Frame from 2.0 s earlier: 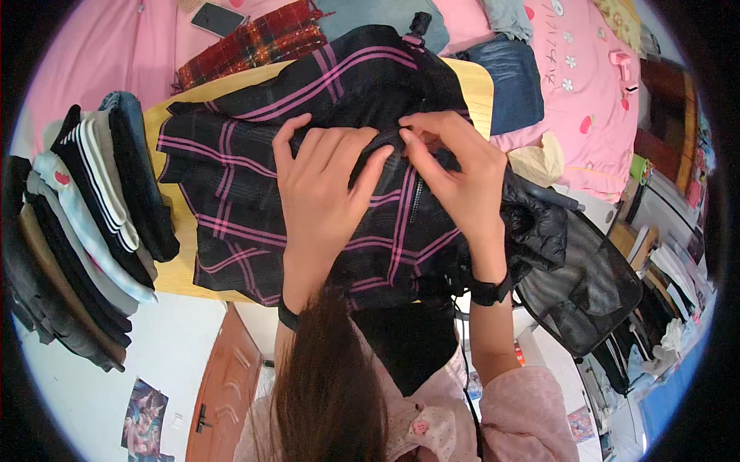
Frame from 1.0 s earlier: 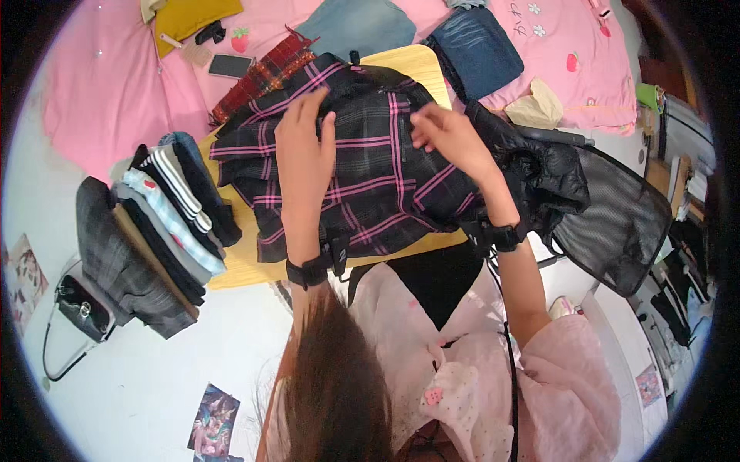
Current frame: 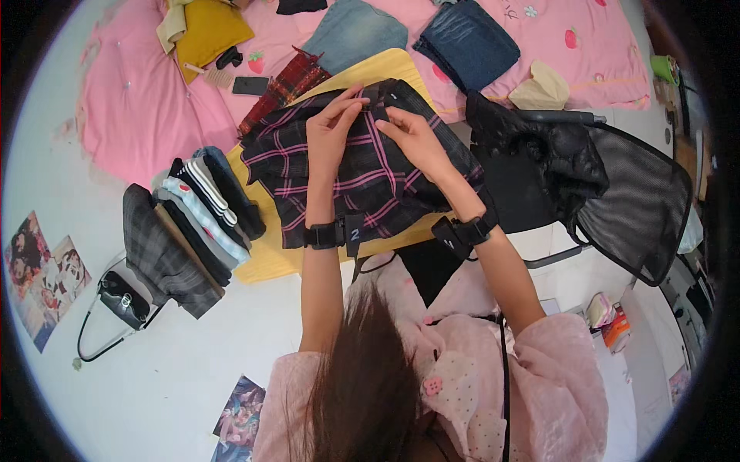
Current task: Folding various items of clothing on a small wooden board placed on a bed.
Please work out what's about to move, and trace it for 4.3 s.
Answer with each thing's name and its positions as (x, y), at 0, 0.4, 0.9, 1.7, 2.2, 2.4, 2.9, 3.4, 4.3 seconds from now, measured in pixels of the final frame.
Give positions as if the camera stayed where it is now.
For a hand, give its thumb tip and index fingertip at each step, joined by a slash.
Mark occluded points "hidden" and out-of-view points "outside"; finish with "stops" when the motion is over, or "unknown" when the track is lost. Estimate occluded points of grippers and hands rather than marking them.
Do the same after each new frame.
left hand: (358, 106)/(365, 97) (359, 110)/(366, 94) (360, 109)/(362, 96) (355, 108)/(351, 94) (352, 103)/(348, 93) (350, 103)/(349, 94) (345, 110)/(350, 95) (351, 113)/(357, 104) (331, 115)/(339, 108)
right hand: (378, 122)/(385, 124) (375, 129)/(387, 130) (372, 129)/(387, 137) (369, 129)/(379, 133) (361, 115)/(368, 117) (361, 112)/(365, 114) (363, 110)/(365, 108) (366, 112)/(360, 122) (356, 118)/(353, 127)

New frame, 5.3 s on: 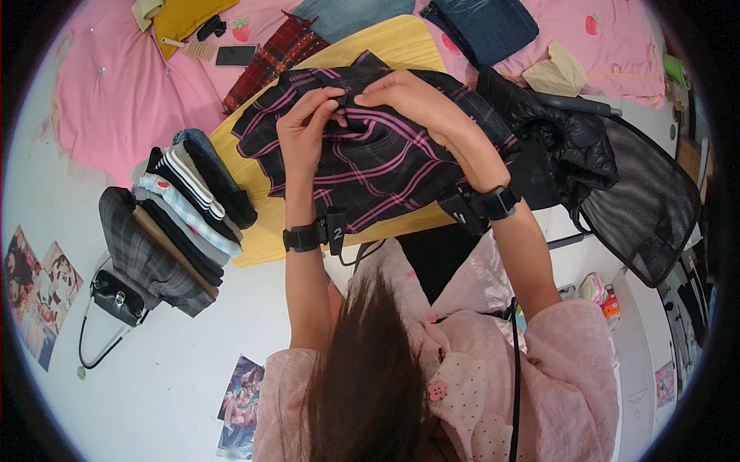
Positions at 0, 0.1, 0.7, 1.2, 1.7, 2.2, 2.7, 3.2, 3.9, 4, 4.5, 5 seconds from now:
black and pink plaid pleated skirt: (372, 150) (371, 151) (370, 150) (357, 151) (351, 134) (350, 144) (291, 171) (149, 264) (217, 210) (191, 222) (240, 154) (334, 124)
left hand: (334, 101)/(340, 91) (334, 101)/(340, 89) (339, 110)/(344, 98) (328, 113)/(310, 78) (309, 180)/(289, 181) (289, 141)/(257, 140) (329, 172)/(318, 136) (127, 257)/(87, 270) (121, 241)/(93, 231) (105, 246)/(85, 230) (229, 231)/(237, 210) (348, 221)/(359, 205)
right hand: (356, 102)/(356, 111) (356, 99)/(354, 109) (352, 106)/(358, 117) (393, 68)/(389, 65) (407, 71)/(418, 38) (421, 99)/(423, 85) (375, 114)/(345, 84) (249, 155)/(42, 224) unknown

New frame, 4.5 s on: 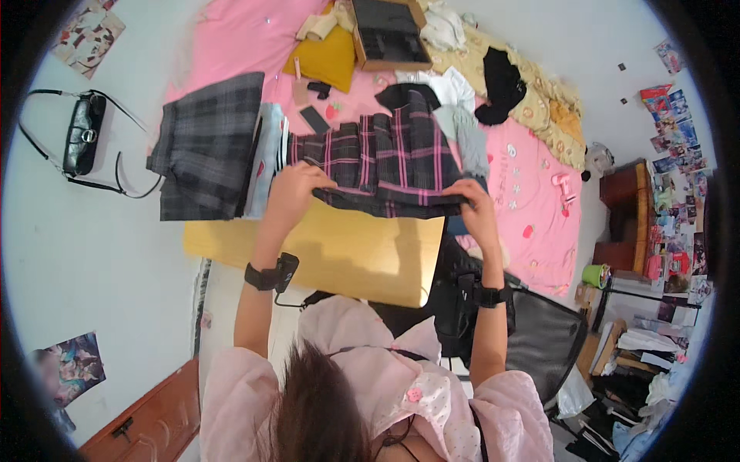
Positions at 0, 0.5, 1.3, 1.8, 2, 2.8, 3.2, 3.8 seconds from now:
black and pink plaid pleated skirt: (379, 162) (365, 206) (372, 212) (376, 212) (377, 215) (344, 204) (348, 206) (345, 215)
left hand: (309, 189)/(332, 184) (323, 274)/(338, 267) (377, 265)/(382, 269) (385, 271)/(385, 276) (392, 274)/(393, 279) (302, 207)/(295, 199) (314, 200)/(293, 188) (308, 206)/(287, 183)
right hand: (466, 207)/(450, 192) (423, 280)/(418, 271) (442, 198)/(443, 196) (439, 229)/(449, 223) (440, 224)/(450, 214) (313, 255)/(312, 225) (363, 276)/(359, 239) (359, 297)/(351, 286)

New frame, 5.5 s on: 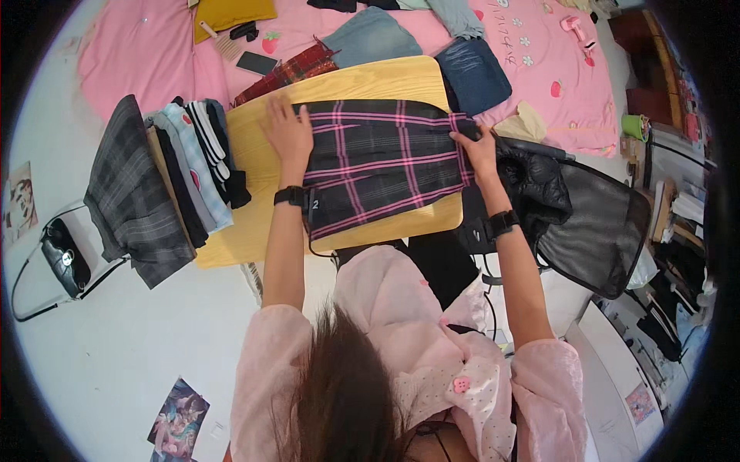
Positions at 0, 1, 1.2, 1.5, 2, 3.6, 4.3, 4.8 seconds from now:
black and pink plaid pleated skirt: (382, 162) (378, 163) (380, 170) (380, 155) (368, 149) (355, 145) (89, 236) (144, 197)
left hand: (302, 109)/(282, 95) (302, 143)/(290, 121) (307, 166)/(298, 146) (301, 146)/(291, 130) (294, 129)/(268, 111) (344, 163)/(301, 151) (95, 298)/(74, 273) (133, 226)/(108, 223)
right hand: (452, 134)/(464, 126) (442, 124)/(446, 104) (435, 128)/(433, 105) (434, 103)/(437, 88) (453, 123)/(455, 110) (384, 143)/(388, 130) (82, 166)/(75, 148) (147, 186)/(146, 164)

